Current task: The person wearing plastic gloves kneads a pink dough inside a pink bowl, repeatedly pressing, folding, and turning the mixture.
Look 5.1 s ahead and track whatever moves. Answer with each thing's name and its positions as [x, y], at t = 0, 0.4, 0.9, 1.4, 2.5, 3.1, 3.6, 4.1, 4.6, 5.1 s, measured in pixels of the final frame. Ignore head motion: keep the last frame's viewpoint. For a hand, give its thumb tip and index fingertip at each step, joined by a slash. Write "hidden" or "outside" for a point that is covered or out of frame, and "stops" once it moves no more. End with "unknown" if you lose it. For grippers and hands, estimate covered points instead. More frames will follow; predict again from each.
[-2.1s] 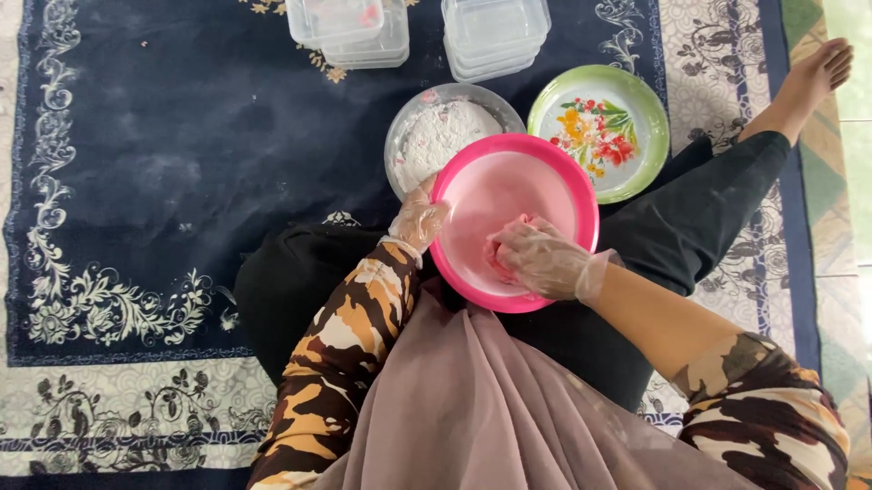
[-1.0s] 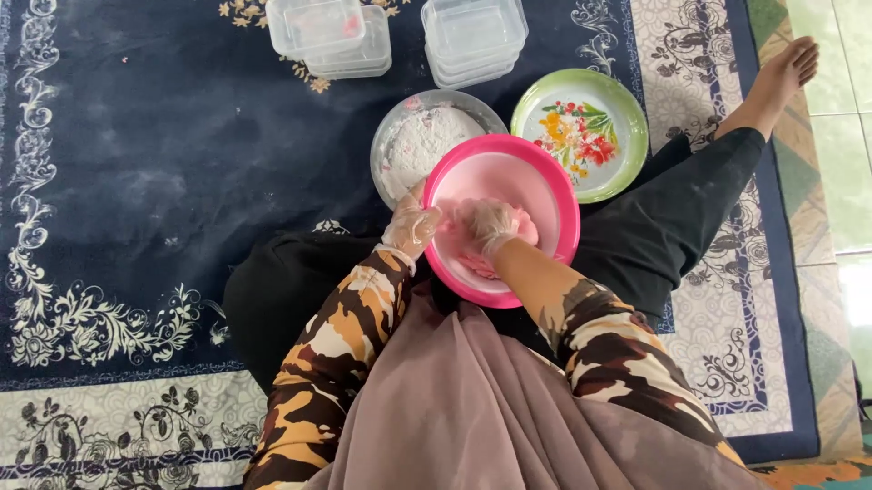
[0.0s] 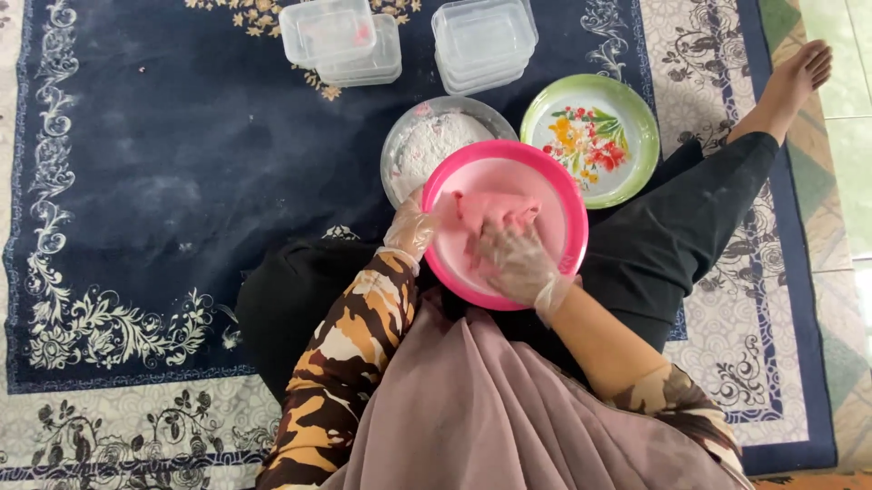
pink dough: [495, 223] [499, 243] [489, 255] [495, 265] [491, 247] [494, 228] [497, 237] [481, 244] [468, 254] [466, 246]
left hand: [443, 218]/[441, 183] [441, 217]/[443, 182] [448, 214]/[453, 178] [438, 214]/[440, 184] [445, 203]/[442, 193] [459, 208]/[456, 186] [446, 214]/[447, 192] [450, 213]/[446, 192] [438, 198]/[433, 196] [449, 214]/[448, 197]
right hand: [474, 277]/[474, 240] [524, 270]/[507, 269] [459, 234]/[464, 224] [501, 294]/[465, 257] [475, 220]/[489, 220] [472, 268]/[465, 232] [503, 274]/[491, 263] [476, 209]/[485, 206] [466, 289]/[450, 266] [443, 262]/[451, 244]

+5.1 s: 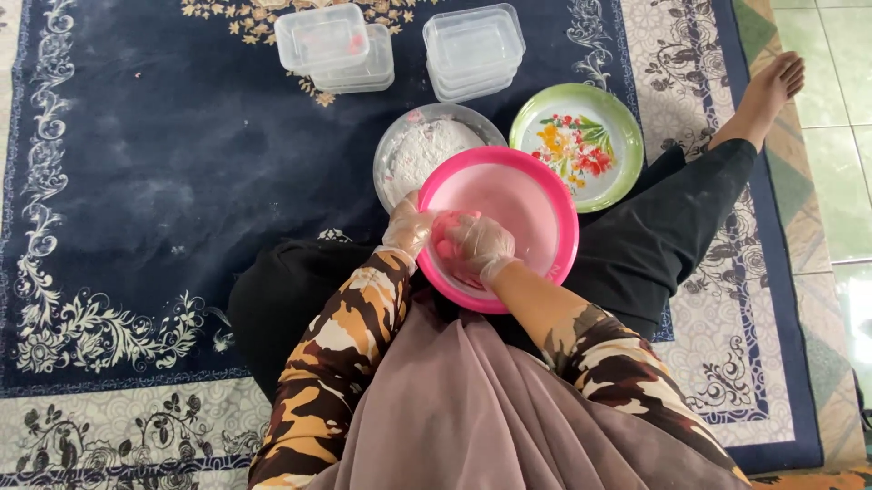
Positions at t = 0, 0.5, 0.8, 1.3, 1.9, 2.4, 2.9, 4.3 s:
pink dough: [458, 245] [462, 221] [469, 223] [483, 239] [456, 253] [461, 249] [471, 232] [477, 240]
right hand: [435, 261]/[443, 243] [469, 214]/[472, 219] [508, 212]/[499, 213] [499, 219]/[492, 196] [454, 288]/[450, 276] [443, 252]/[444, 241] [469, 193]/[476, 193] [450, 210]/[452, 202]

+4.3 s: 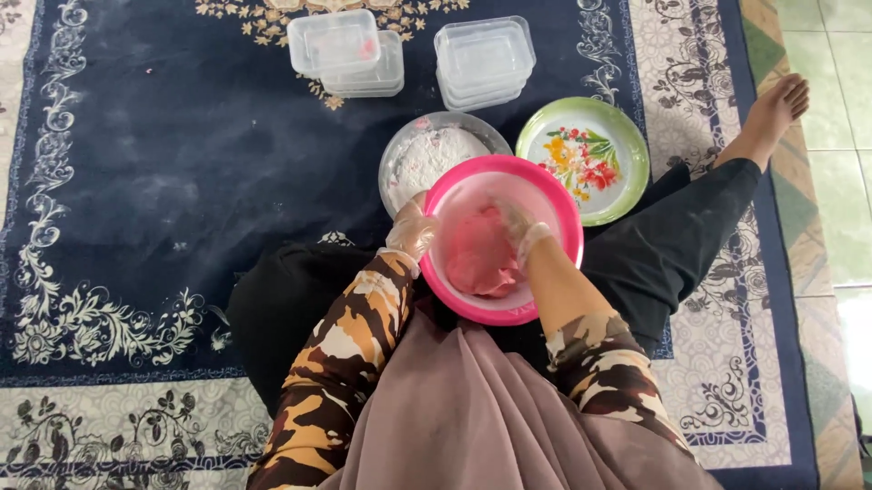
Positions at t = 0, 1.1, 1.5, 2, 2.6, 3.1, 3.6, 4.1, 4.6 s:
pink dough: [481, 252] [458, 266] [463, 253] [469, 249] [491, 230] [492, 243] [471, 261] [458, 261] [462, 252]
left hand: [438, 221]/[441, 193] [437, 216]/[432, 198] [432, 220]/[430, 204] [429, 225]/[427, 211] [449, 217]/[432, 197] [437, 219]/[431, 201] [433, 228]/[436, 215] [432, 226]/[435, 209] [438, 220]/[434, 221]
right hand: [456, 221]/[458, 213] [458, 295]/[447, 278] [438, 252]/[447, 241] [483, 189]/[493, 195] [463, 286]/[462, 263] [517, 201]/[516, 210] [456, 259]/[430, 234] [437, 271]/[440, 252] [461, 216]/[465, 221]

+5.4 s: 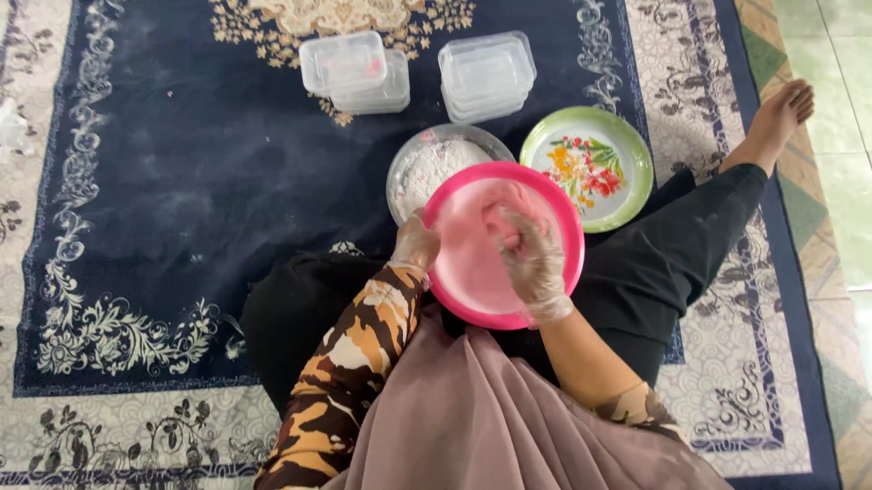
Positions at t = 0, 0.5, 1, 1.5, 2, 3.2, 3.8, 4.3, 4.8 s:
pink dough: [514, 216] [486, 242] [482, 255] [473, 264] [459, 271] [482, 266] [480, 241] [473, 251] [466, 267]
left hand: [439, 221]/[434, 213] [439, 224]/[424, 210] [437, 225]/[425, 209] [436, 222]/[429, 208] [440, 234]/[434, 220] [433, 230]/[429, 212] [434, 227]/[432, 213] [443, 218]/[432, 216] [443, 200]/[439, 205]
right hand: [496, 237]/[502, 214] [481, 267]/[476, 256] [470, 232]/[487, 201] [460, 287]/[453, 221] [459, 305]/[438, 279] [476, 260]/[476, 229] [486, 295]/[473, 284] [460, 225]/[466, 212] [467, 301]/[447, 269]

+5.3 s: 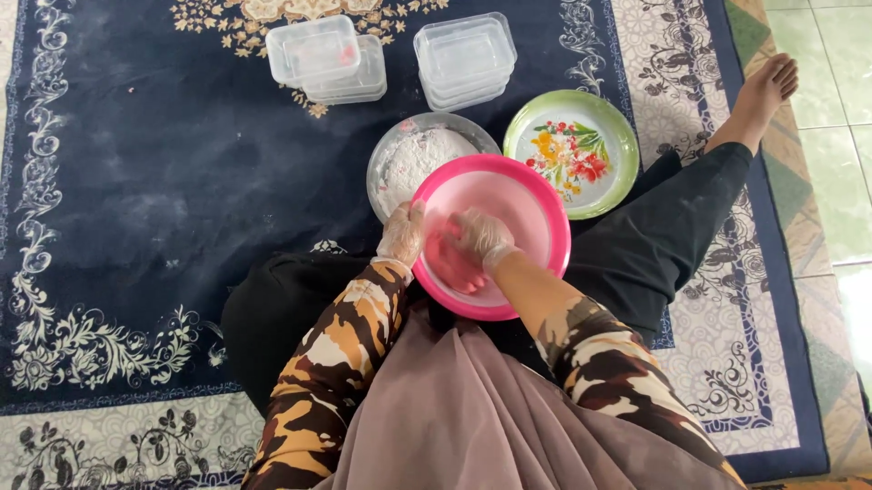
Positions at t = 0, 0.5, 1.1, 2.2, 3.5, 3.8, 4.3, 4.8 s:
pink dough: [455, 253] [463, 246] [463, 252] [469, 268] [454, 262] [456, 269] [460, 246] [468, 233]
left hand: [420, 199]/[417, 205] [422, 219]/[420, 222] [430, 218]/[426, 215] [417, 213]/[413, 207] [425, 206]/[409, 201] [423, 228]/[420, 212] [426, 218]/[419, 208] [423, 224]/[419, 217]
right hand: [444, 241]/[453, 235] [473, 206]/[477, 195] [453, 301]/[443, 250] [466, 285]/[456, 255] [445, 291]/[422, 250] [454, 297]/[439, 281] [437, 244]/[441, 226] [463, 200]/[482, 195]

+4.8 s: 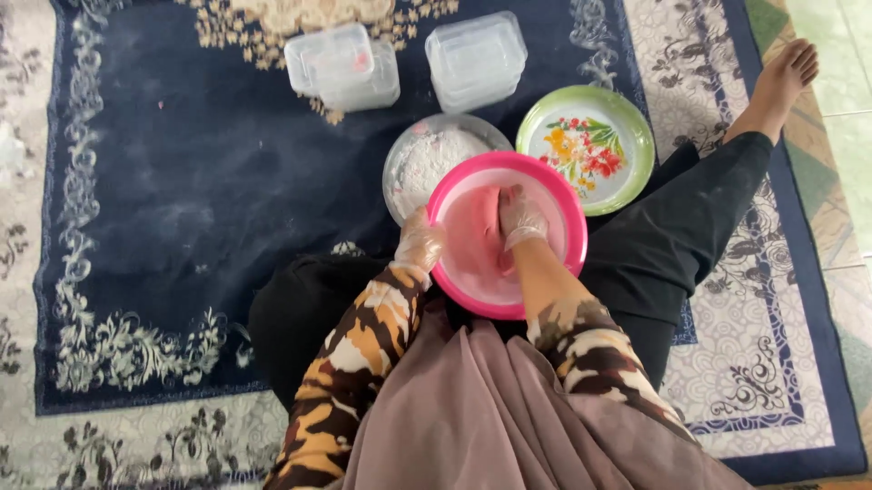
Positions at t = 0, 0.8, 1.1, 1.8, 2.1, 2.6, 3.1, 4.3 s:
pink dough: [484, 233] [496, 244] [493, 258] [491, 251] [478, 248] [491, 240] [499, 237] [479, 272]
left hand: [439, 225]/[435, 219] [443, 220]/[430, 203] [437, 221]/[432, 209] [438, 222]/[428, 209] [435, 221]/[428, 209] [429, 226]/[420, 207] [440, 229]/[426, 208] [441, 216]/[427, 213]
right hand: [478, 201]/[496, 195] [485, 210]/[474, 195] [448, 284]/[448, 272] [446, 275]/[442, 255] [444, 236]/[451, 215] [481, 192]/[493, 190] [488, 298]/[485, 286] [482, 307]/[457, 293]

